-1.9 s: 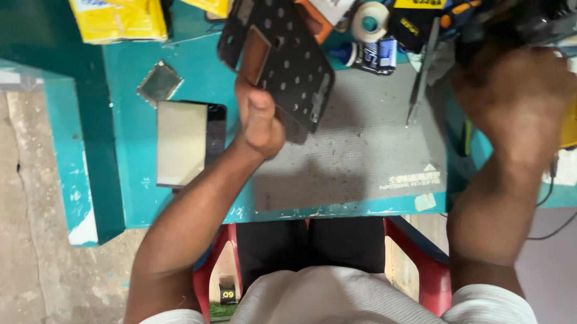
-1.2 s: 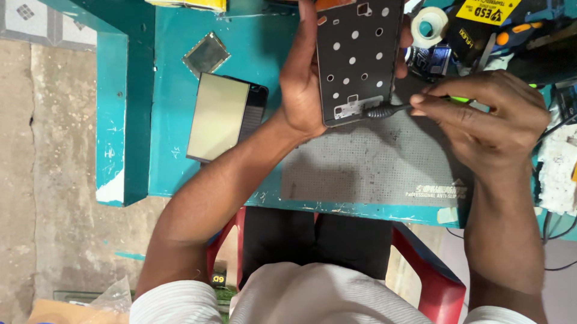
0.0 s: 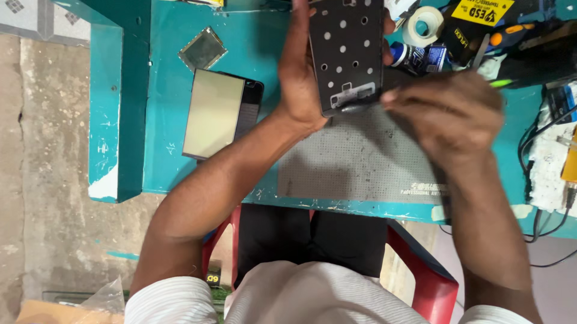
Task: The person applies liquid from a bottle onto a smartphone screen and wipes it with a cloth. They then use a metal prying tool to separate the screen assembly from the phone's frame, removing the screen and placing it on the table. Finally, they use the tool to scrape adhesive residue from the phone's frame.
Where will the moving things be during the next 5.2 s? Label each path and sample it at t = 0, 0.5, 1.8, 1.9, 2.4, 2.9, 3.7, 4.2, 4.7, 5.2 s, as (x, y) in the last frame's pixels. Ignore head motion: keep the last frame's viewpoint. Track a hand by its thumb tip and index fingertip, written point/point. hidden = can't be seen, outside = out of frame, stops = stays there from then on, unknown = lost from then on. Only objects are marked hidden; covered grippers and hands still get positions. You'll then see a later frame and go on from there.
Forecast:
black phone frame with dots: (346, 43) (347, 45) (340, 31) (341, 31) (372, 62) (369, 63) (327, 201) (315, 210) (309, 195) (306, 203)
black and green toothbrush: (424, 95) (455, 84) (410, 123) (410, 125) (416, 117) (402, 134) (362, 221) (356, 225) (386, 211) (412, 208)
left hand: (291, 6)/(372, 18) (300, 3)/(375, 18) outside/(364, 11) outside/(362, 16) (342, 34)/(394, 62) (336, 32)/(390, 45) (309, 182)/(350, 176) (292, 194)/(338, 186) (282, 163)/(343, 170) (277, 165)/(341, 181)
right hand: (389, 101)/(393, 107) (419, 77)/(414, 86) (391, 90)/(395, 74) (391, 89)/(392, 78) (403, 68)/(407, 60) (397, 94)/(399, 88) (357, 193)/(358, 185) (348, 192)/(351, 187) (376, 191)/(385, 179) (387, 197)/(377, 191)

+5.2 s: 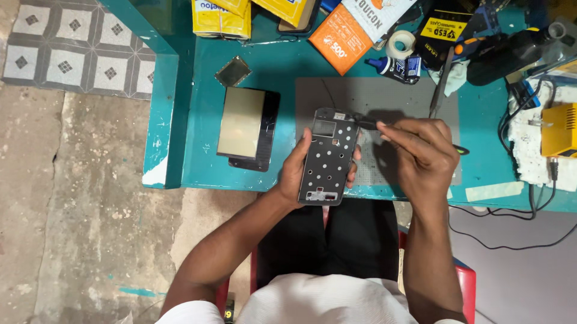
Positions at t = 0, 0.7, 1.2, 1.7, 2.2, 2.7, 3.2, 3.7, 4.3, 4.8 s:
black phone frame with dots: (329, 157) (331, 161) (335, 165) (335, 164) (336, 163) (335, 169) (335, 158) (328, 153) stops
black and green toothbrush: (410, 137) (410, 137) (397, 126) (417, 147) (434, 133) (407, 121) (387, 156) (379, 143) (363, 174) (419, 182)
left hand: (305, 127)/(354, 136) (314, 132)/(356, 143) (320, 134)/(360, 153) (319, 138)/(359, 155) (319, 136)/(362, 160) (320, 134)/(362, 149) (314, 132)/(351, 154) (310, 128)/(346, 140) (311, 123)/(345, 138) (300, 125)/(345, 131)
right hand: (391, 139)/(382, 123) (391, 140)/(382, 126) (373, 132)/(366, 122) (401, 153)/(387, 137) (412, 136)/(401, 130) (384, 129)/(363, 123) (349, 173)/(329, 168) (343, 169)/(323, 163) (333, 194)/(313, 190) (395, 190)/(382, 181)

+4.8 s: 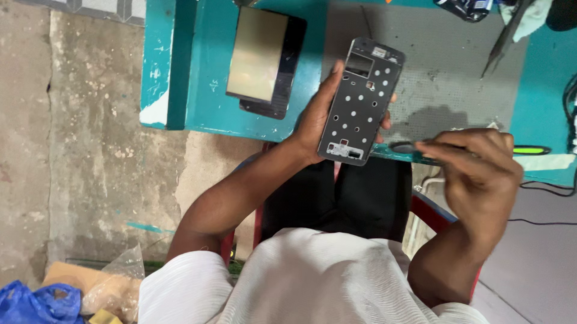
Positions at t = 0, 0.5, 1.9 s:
black phone frame with dots: (362, 102) (370, 99) (383, 105)
black and green toothbrush: (471, 148) outside hidden
long metal prying tool: (505, 36) (505, 36) (556, 72)
left hand: (334, 64)/(389, 77) (343, 71)/(388, 75) (373, 121)/(373, 61)
right hand: (438, 155)/(426, 144) (499, 93)/(525, 69) (553, 109)/(541, 94)

